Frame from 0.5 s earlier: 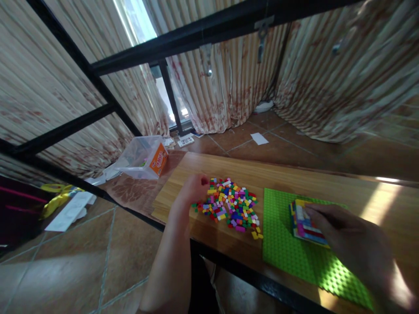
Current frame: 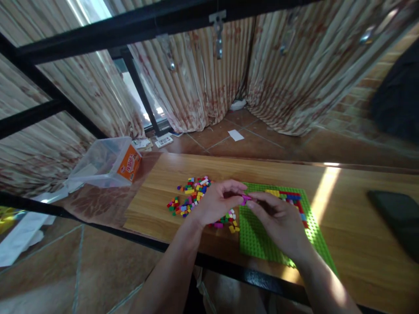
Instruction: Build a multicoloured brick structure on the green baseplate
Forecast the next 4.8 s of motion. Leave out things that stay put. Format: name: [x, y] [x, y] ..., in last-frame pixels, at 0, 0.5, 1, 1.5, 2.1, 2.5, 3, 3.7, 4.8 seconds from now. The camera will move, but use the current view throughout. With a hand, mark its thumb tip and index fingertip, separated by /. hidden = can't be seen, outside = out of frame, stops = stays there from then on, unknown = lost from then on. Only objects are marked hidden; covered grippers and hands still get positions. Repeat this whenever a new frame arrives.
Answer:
small magenta brick: [248, 198] [258, 195] [280, 197] hidden hidden hidden hidden hidden hidden
magenta square brick: [244, 200] [252, 195] [251, 197] [250, 199] [255, 201] [259, 202] [256, 202] [262, 201] [274, 202]
left hand: [245, 200]/[249, 192] [249, 198]/[255, 192] [245, 197]/[250, 192] [249, 200]/[255, 198] [248, 201]/[255, 199] [255, 207]/[263, 200] [254, 206]/[262, 199] [259, 201]/[260, 191] [262, 211]/[266, 203]
right hand: [250, 203]/[245, 196] [260, 197]/[255, 195] [285, 198]/[279, 198] [276, 197]/[270, 196] [276, 196]/[272, 196] [277, 197]/[270, 199] [276, 197]/[270, 198] [262, 206]/[259, 198] [276, 207]/[272, 197]

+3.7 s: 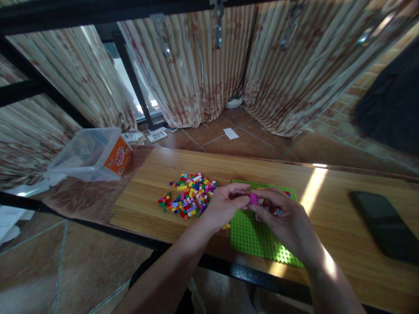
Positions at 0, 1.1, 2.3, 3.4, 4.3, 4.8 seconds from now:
magenta square brick: [253, 199] [265, 200] stops
left hand: [251, 199]/[252, 189] [253, 208]/[257, 201] [252, 208]/[256, 200] [261, 216]/[266, 209] [215, 174]/[216, 170] [218, 176]/[219, 172]
right hand: [253, 204]/[251, 195] [266, 205]/[263, 195] [270, 200]/[267, 194] [267, 196]/[267, 190] [219, 226]/[213, 222] [211, 223]/[209, 224]

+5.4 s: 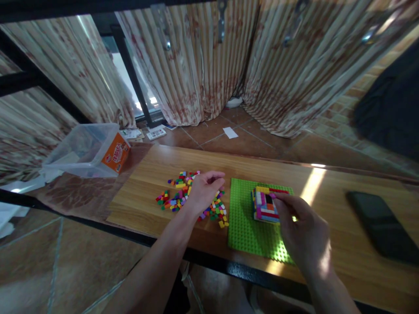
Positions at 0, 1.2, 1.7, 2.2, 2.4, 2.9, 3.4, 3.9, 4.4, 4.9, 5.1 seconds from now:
small yellow brick: [221, 224] [221, 224] [221, 224] [221, 224] [221, 224] [221, 224] [218, 221] [216, 220] [261, 203] [268, 199] [268, 198]
left hand: [225, 181]/[227, 176] [248, 202]/[253, 198] [251, 205]/[258, 201] [234, 187]/[238, 182] [222, 177]/[225, 172] [213, 170]/[215, 166] [217, 172]/[218, 168] [218, 173]/[219, 168] [219, 175]/[221, 170] [224, 179]/[226, 174] [224, 179]/[226, 174]
right hand: [275, 202]/[271, 198] [272, 191]/[269, 192] [270, 192]/[267, 194] [285, 192]/[282, 192] [252, 211]/[249, 209] [225, 232]/[222, 226] [222, 225]/[216, 221] [219, 220]/[215, 222] [262, 208]/[261, 204] [273, 201]/[268, 199] [272, 199]/[267, 199]

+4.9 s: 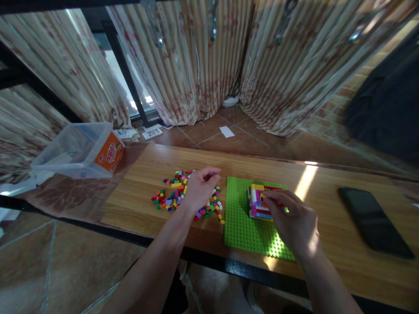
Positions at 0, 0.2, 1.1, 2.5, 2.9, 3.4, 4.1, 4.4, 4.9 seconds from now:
small yellow brick: [222, 222] [222, 222] [222, 222] [222, 222] [222, 222] [222, 222] [221, 223] [237, 214] [269, 196]
left hand: [219, 177]/[222, 172] [219, 177]/[222, 173] [220, 178]/[224, 174] [224, 182]/[228, 178] [224, 183]/[229, 179] [223, 182]/[228, 178] [221, 181]/[225, 176] [221, 181]/[225, 177] [223, 181]/[228, 178]
right hand: [268, 198]/[263, 197] [267, 196]/[262, 197] [266, 197]/[262, 195] [266, 199]/[261, 197] [266, 198]/[260, 199] [280, 199]/[278, 195] [223, 223]/[219, 223] [239, 218]/[234, 217] [276, 198]/[270, 196]

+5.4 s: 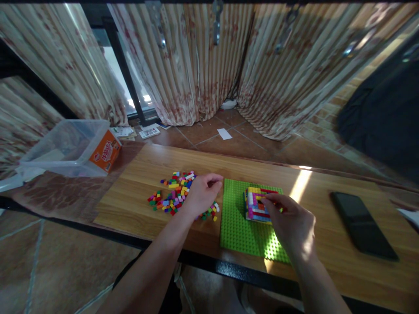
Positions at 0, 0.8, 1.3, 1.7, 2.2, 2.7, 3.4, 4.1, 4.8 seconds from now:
lilac brick: hidden hidden hidden hidden hidden hidden hidden [214, 194] [219, 202]
left hand: [220, 184]/[226, 181] [235, 195]/[240, 185] [255, 211]/[262, 199] [256, 211]/[262, 199] [256, 209]/[262, 193] [187, 156]/[191, 152] [174, 156]/[177, 153] [177, 159]/[179, 155] [187, 161]/[188, 157]
right hand: [265, 198]/[264, 199] [267, 198]/[268, 194] [266, 198]/[267, 192] [271, 192]/[271, 191] [275, 194]/[276, 191] [214, 223]/[209, 219] [184, 215]/[180, 209] [212, 204]/[208, 201] [218, 206]/[215, 202]

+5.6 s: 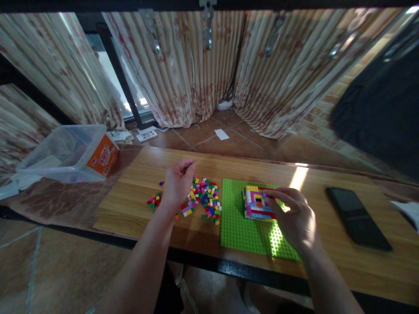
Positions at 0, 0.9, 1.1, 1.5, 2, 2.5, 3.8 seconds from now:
tiny yellow brick: [217, 222] [217, 222] [217, 222] [217, 222] [217, 222] [214, 225] [259, 202]
left hand: [198, 165]/[198, 161] [197, 169]/[200, 164] [199, 170]/[202, 165] [200, 171]/[204, 167] [200, 172]/[204, 168] [200, 173]/[205, 168] [202, 174]/[208, 171]
right hand: [269, 197]/[265, 194] [266, 197]/[266, 197] [265, 197]/[266, 197] [271, 197]/[272, 194] [238, 217]/[236, 214] [216, 225]/[220, 226] [263, 203]/[260, 200]

